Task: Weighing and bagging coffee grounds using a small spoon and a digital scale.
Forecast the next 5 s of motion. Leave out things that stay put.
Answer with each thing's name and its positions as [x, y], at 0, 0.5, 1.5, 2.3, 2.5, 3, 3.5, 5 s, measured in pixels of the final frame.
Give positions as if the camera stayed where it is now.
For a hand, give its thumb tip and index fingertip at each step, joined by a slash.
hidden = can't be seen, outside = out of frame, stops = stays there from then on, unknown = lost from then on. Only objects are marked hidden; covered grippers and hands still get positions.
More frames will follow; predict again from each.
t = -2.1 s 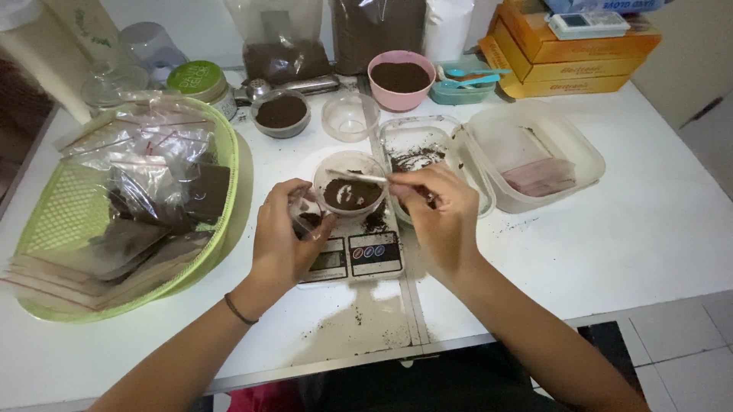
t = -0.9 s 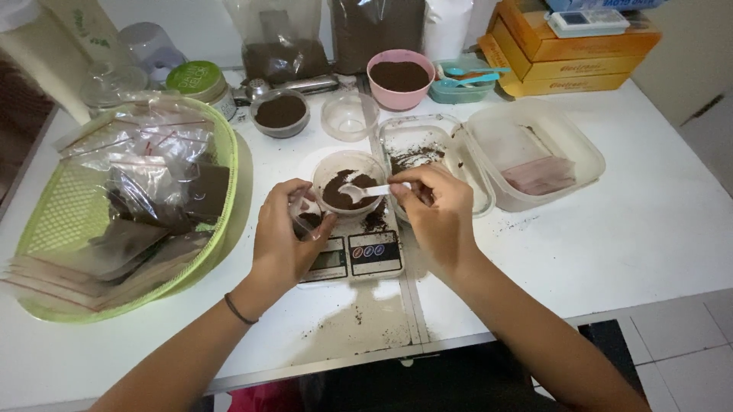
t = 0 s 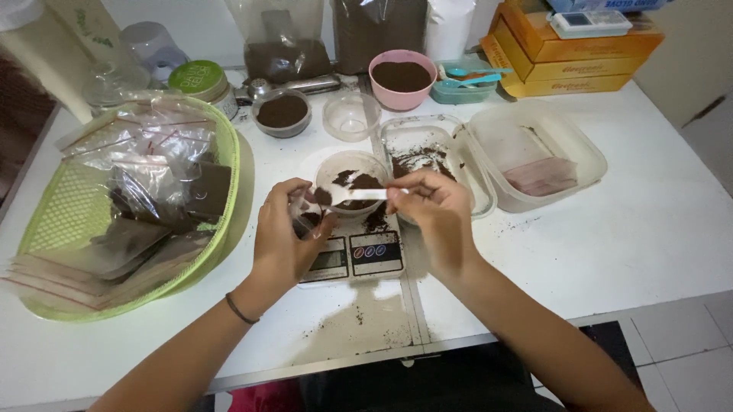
small white plastic spoon: [364, 195] [374, 181] [375, 181] [366, 194] [367, 200] [373, 199] [371, 187] [372, 197]
right hand: [388, 191]/[384, 186] [398, 180]/[392, 180] [389, 178]/[392, 175] [386, 186]/[387, 189] [388, 194]/[388, 199] [399, 188]/[391, 193] [401, 178]/[395, 188] [392, 183]/[392, 187]

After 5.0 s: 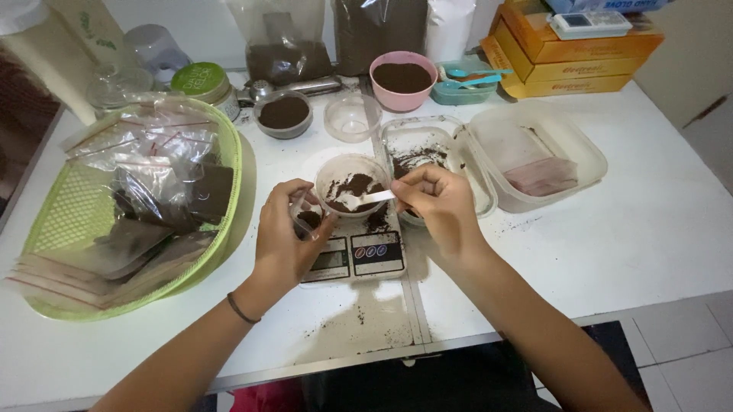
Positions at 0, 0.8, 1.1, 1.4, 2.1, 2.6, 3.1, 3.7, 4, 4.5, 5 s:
small white plastic spoon: [372, 198] [347, 205] [361, 184] [370, 198] [376, 185] [363, 184] [358, 205] [378, 185] [376, 198] [371, 184] [343, 201]
left hand: [335, 215]/[309, 185] [338, 216]/[310, 187] [335, 217]/[309, 186] [333, 216]/[308, 185] [334, 213]/[306, 184] [330, 215]/[307, 183] [323, 201]/[300, 180] [328, 207]/[301, 184] stops
right hand: [392, 184]/[392, 188] [365, 198]/[367, 197] [385, 188]/[390, 185] [390, 190]/[393, 191] [402, 175]/[405, 185] [383, 192]/[391, 190] [371, 211]/[368, 211] [397, 179]/[403, 184] [396, 185]/[396, 191] [399, 174]/[400, 179] [362, 203]/[367, 201]

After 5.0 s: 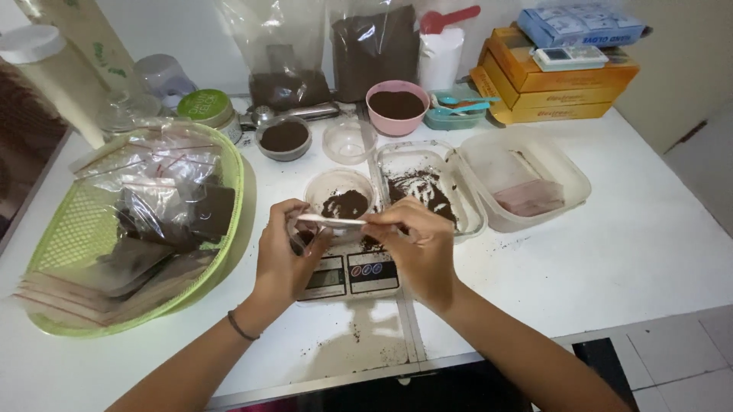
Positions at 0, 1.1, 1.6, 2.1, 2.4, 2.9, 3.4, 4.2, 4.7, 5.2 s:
small white plastic spoon: [340, 221] [373, 218] [371, 203] [339, 225] [363, 203] [374, 200] [353, 229] [343, 226] [326, 243] [344, 238]
right hand: [358, 222]/[362, 220] [392, 208]/[396, 214] [396, 195]/[398, 202] [356, 229]/[365, 231] [381, 209]/[387, 213] [386, 204]/[393, 205] [365, 234]/[372, 233] [360, 234]/[371, 230] [350, 262]/[349, 266] [364, 246]/[371, 250]

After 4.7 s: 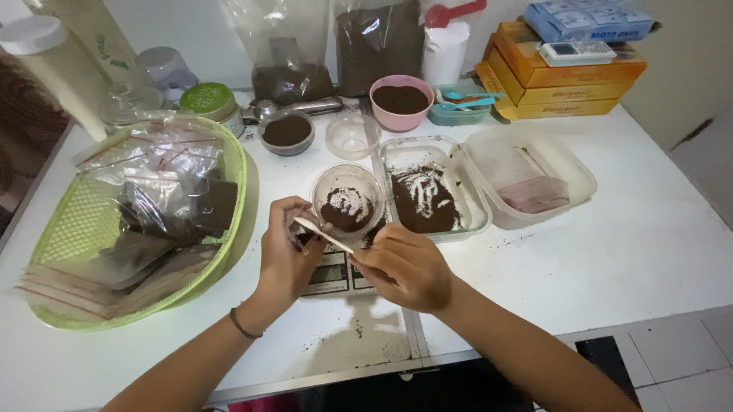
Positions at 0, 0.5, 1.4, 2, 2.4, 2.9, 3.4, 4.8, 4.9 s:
small white plastic spoon: [330, 238] [348, 233] [351, 230] [358, 220] [354, 225] [353, 228] [348, 234] [367, 192] [354, 208]
right hand: [354, 258]/[353, 262] [368, 242]/[376, 246] [370, 233]/[375, 240] [375, 226]/[382, 229] [377, 225]/[381, 229] [373, 228]/[379, 229] [370, 230]/[377, 234] [383, 203]/[386, 204] [377, 215]/[376, 218]

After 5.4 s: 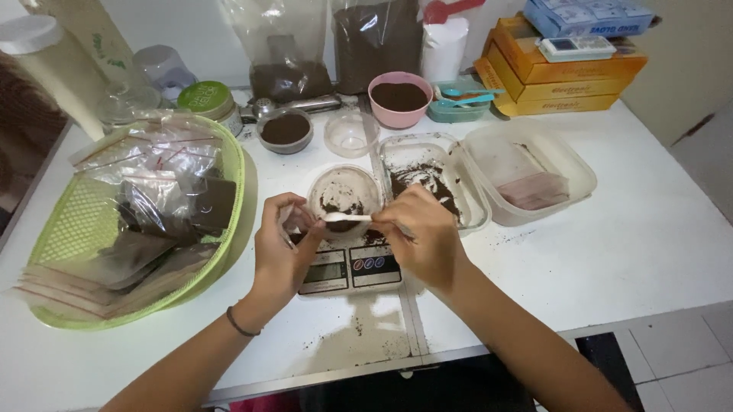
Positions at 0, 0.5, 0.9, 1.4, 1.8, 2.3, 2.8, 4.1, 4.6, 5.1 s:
small white plastic spoon: [355, 217] [358, 201] [354, 214] [360, 221] [349, 225] [356, 210] [345, 217] [331, 231] [339, 234] [352, 219]
right hand: [371, 217]/[374, 225] [376, 213]/[376, 221] [368, 218]/[373, 226] [374, 233]/[384, 242] [365, 232]/[370, 236] [377, 210]/[382, 218] [370, 220]/[375, 225] [363, 250]/[355, 254] [374, 241]/[357, 250] [377, 220]/[365, 227]

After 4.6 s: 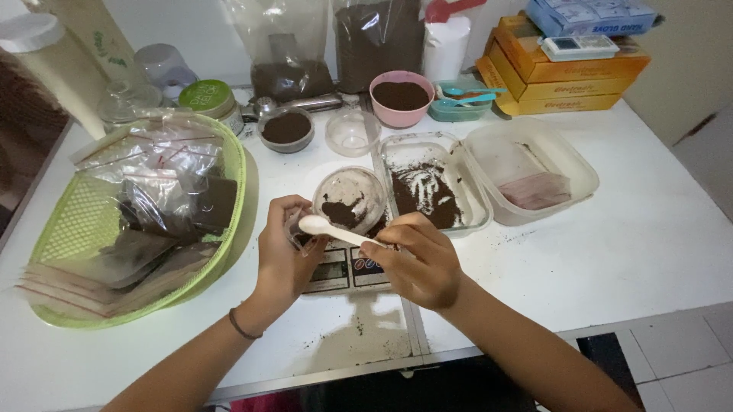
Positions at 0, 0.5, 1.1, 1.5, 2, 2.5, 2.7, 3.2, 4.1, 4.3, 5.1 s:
small white plastic spoon: [340, 233] [353, 218] [350, 227] [343, 227] [342, 222] [329, 235] [326, 238] [359, 217] [359, 206] [401, 172] [438, 108]
small clear zip bag: [300, 230] [299, 229] [296, 227] [298, 227] [293, 223] [296, 225] [296, 225] [294, 226] [292, 225] [288, 223] [282, 219]
translucent round plastic bowl: [349, 200] [349, 200] [349, 200] [349, 200] [349, 200] [349, 200] [349, 200] [349, 200] [349, 200] [349, 200] [346, 179]
left hand: [326, 227]/[304, 203] [325, 225]/[304, 203] [328, 221]/[303, 202] [330, 221]/[303, 204] [327, 218]/[298, 201] [327, 220]/[299, 202] [330, 221]/[303, 204] [321, 222]/[300, 203] [320, 216]/[297, 200] [314, 214]/[291, 198] [316, 213]/[289, 185]
right hand: [375, 241]/[358, 250] [378, 220]/[366, 226] [368, 240]/[372, 243] [350, 247]/[360, 245] [349, 247]/[362, 240] [349, 260]/[355, 254] [349, 259]/[348, 264] [369, 233]/[379, 239] [374, 215]/[384, 224] [420, 186]/[430, 186] [384, 157]/[392, 152]

